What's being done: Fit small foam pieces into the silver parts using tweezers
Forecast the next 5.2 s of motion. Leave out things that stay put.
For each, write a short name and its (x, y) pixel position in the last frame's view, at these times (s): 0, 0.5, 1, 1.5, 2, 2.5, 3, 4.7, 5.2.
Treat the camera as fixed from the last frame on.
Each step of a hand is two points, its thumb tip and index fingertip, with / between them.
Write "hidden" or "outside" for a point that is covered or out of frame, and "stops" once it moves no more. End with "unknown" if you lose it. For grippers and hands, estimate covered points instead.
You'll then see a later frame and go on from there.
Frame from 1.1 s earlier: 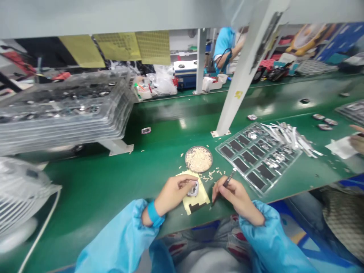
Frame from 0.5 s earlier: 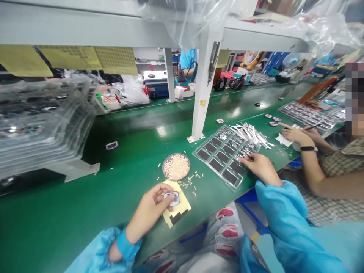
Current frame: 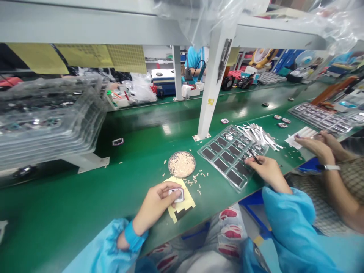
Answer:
black tweezers: (254, 158) (213, 178) (194, 184) (196, 182) (195, 182) (195, 181) (189, 180) (195, 190) (193, 191)
silver watch casing: (177, 195) (178, 193) (180, 189) (182, 188) (183, 188) (183, 189) (184, 189) (176, 189) (180, 190)
small screen module with circuit board: (248, 160) (201, 184) (181, 190) (180, 188) (180, 188) (180, 189) (181, 189) (181, 193) (180, 192)
left hand: (183, 192)/(181, 188) (180, 187)/(181, 186) (175, 186)/(180, 181) (184, 197)/(181, 180) (181, 194)/(182, 180) (181, 194)/(181, 180) (184, 195)/(183, 182) (183, 195)/(184, 187) (180, 196)/(186, 184)
right hand: (247, 160)/(250, 163) (203, 183)/(204, 182) (183, 191)/(189, 197) (185, 186)/(192, 195) (184, 185)/(192, 196) (184, 184)/(191, 192) (183, 189)/(184, 186) (185, 197)/(188, 192) (186, 193)/(183, 192)

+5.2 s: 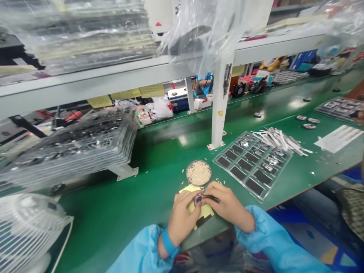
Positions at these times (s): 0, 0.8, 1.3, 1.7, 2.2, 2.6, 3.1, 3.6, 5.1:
black tweezers: (211, 198) (211, 172) (238, 176) (237, 179) (230, 182) (213, 195) (215, 195) (215, 195) (234, 191)
silver watch casing: (198, 198) (181, 173) (159, 153) stops
silver watch casing: (224, 133) (224, 133) (213, 143) (203, 152) (187, 167) (182, 195) (189, 205) (190, 203) (190, 202)
small screen module with circuit board: (198, 198) (181, 173) hidden hidden hidden hidden hidden hidden hidden
left hand: (199, 202)/(204, 191) (182, 173)/(180, 167) (191, 139)/(187, 133) unknown
right hand: (205, 199)/(202, 198) (211, 173)/(208, 172) (233, 175)/(231, 183) (234, 180)/(236, 188) (223, 186)/(222, 187) (205, 205)/(205, 205) (208, 202)/(208, 204) (208, 199)/(204, 198) (229, 196)/(228, 204)

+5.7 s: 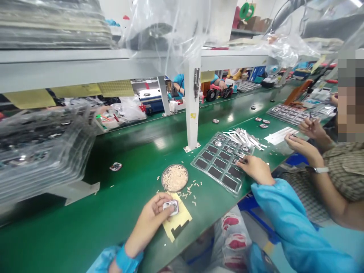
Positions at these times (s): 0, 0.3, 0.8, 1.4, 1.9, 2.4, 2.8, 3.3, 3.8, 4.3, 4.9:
black tweezers: (243, 160) (244, 159) (206, 194) (192, 198) (189, 195) (190, 194) (189, 194) (191, 193) (202, 197) (198, 198) (192, 196)
silver watch casing: (171, 207) (177, 211) (179, 207) (179, 203) stops
small screen module with circuit board: hidden (238, 162) (195, 201) (180, 202) stops
left hand: (176, 206)/(172, 202) (182, 206)/(180, 204) (178, 200)/(181, 197) (182, 212)/(180, 194) (181, 209)/(182, 195) (183, 212)/(181, 196) (175, 203)/(181, 195) (180, 209)/(180, 195) (175, 202)/(179, 195) (177, 205)/(179, 195) (181, 209)/(179, 196)
right hand: (237, 163)/(242, 164) (239, 164)/(242, 163) (198, 198)/(202, 197) (185, 202)/(191, 198) (184, 202)/(192, 199) (181, 204)/(184, 198) (180, 204)/(183, 198) (182, 202)/(185, 198) (193, 201)/(189, 202) (188, 202)/(184, 206) (184, 201)/(184, 193)

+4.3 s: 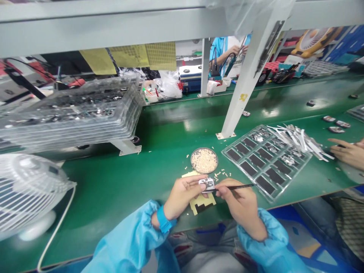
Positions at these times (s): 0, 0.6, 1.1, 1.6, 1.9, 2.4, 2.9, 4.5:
black tweezers: (232, 187) (222, 183) (219, 183) (220, 182) (222, 182) (222, 187) (216, 187) (208, 158)
silver watch casing: (207, 185) (207, 185) (209, 185) (208, 186) (206, 187) (205, 187) (203, 186) (192, 171)
small screen module with circuit board: (207, 185) (207, 185) (209, 185) (208, 186) (206, 187) (205, 187) (204, 186) (195, 173)
left hand: (208, 186)/(208, 176) (210, 191)/(208, 177) (208, 190)/(210, 180) (208, 191)/(210, 185) (208, 190)/(208, 183) (206, 189)/(210, 184) (206, 189)/(210, 185) (196, 174)/(190, 166)
right hand: (220, 187)/(215, 189) (214, 184)/(214, 177) (207, 185)/(209, 186) (206, 187)/(210, 190) (213, 183)/(212, 184) (213, 189)/(212, 187) (212, 189)/(210, 188) (206, 164)/(205, 161)

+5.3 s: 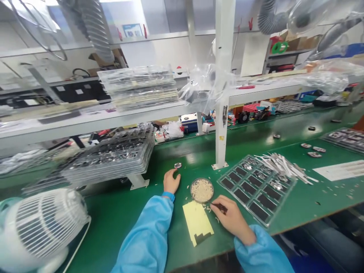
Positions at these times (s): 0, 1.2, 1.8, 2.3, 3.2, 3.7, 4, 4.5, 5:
black tweezers: (220, 207) (232, 204) (219, 208) (209, 220) (215, 207) (219, 207) (221, 209) (219, 210) (227, 205)
silver watch casing: hidden (218, 150) (188, 200) (187, 208) (189, 207) (189, 203) (189, 200) (189, 199) (196, 201)
left hand: (178, 174)/(177, 169) (215, 153)/(212, 150) (200, 206)/(200, 201) (198, 212)/(201, 206) (198, 211)/(201, 206) (200, 206)/(202, 203) (200, 202)/(204, 201) (200, 202)/(202, 201) (203, 207)/(205, 203)
right hand: (212, 205)/(212, 209) (228, 202)/(225, 207) (212, 216)/(213, 216) (203, 227)/(201, 225) (208, 210)/(206, 207) (211, 211)/(209, 206) (212, 212)/(209, 207) (210, 213)/(207, 209) (217, 204)/(218, 202)

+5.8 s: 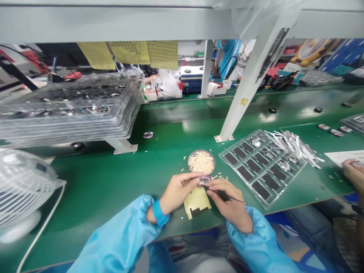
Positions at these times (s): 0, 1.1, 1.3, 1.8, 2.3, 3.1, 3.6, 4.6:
black tweezers: (224, 195) (295, 164) (296, 163) (250, 178) (220, 183) (219, 180) (218, 180) (215, 180)
silver watch casing: (204, 180) (202, 191) (202, 193) (203, 190) (205, 186) stops
small screen module with circuit board: hidden hidden (282, 164) (233, 179) (207, 187) (205, 186) stops
left hand: (202, 180)/(205, 174) (208, 186)/(205, 185) (209, 186)/(206, 188) (203, 179)/(207, 181) (206, 192)/(208, 178) (207, 193)/(207, 178) (209, 193)/(207, 178) (205, 188)/(207, 181)
right hand: (211, 192)/(211, 191) (286, 164)/(294, 171) (283, 165)/(293, 171) (240, 181)/(239, 177) (210, 187)/(214, 196) (210, 184)/(214, 196) (207, 183)/(209, 182) (202, 185)/(205, 181)

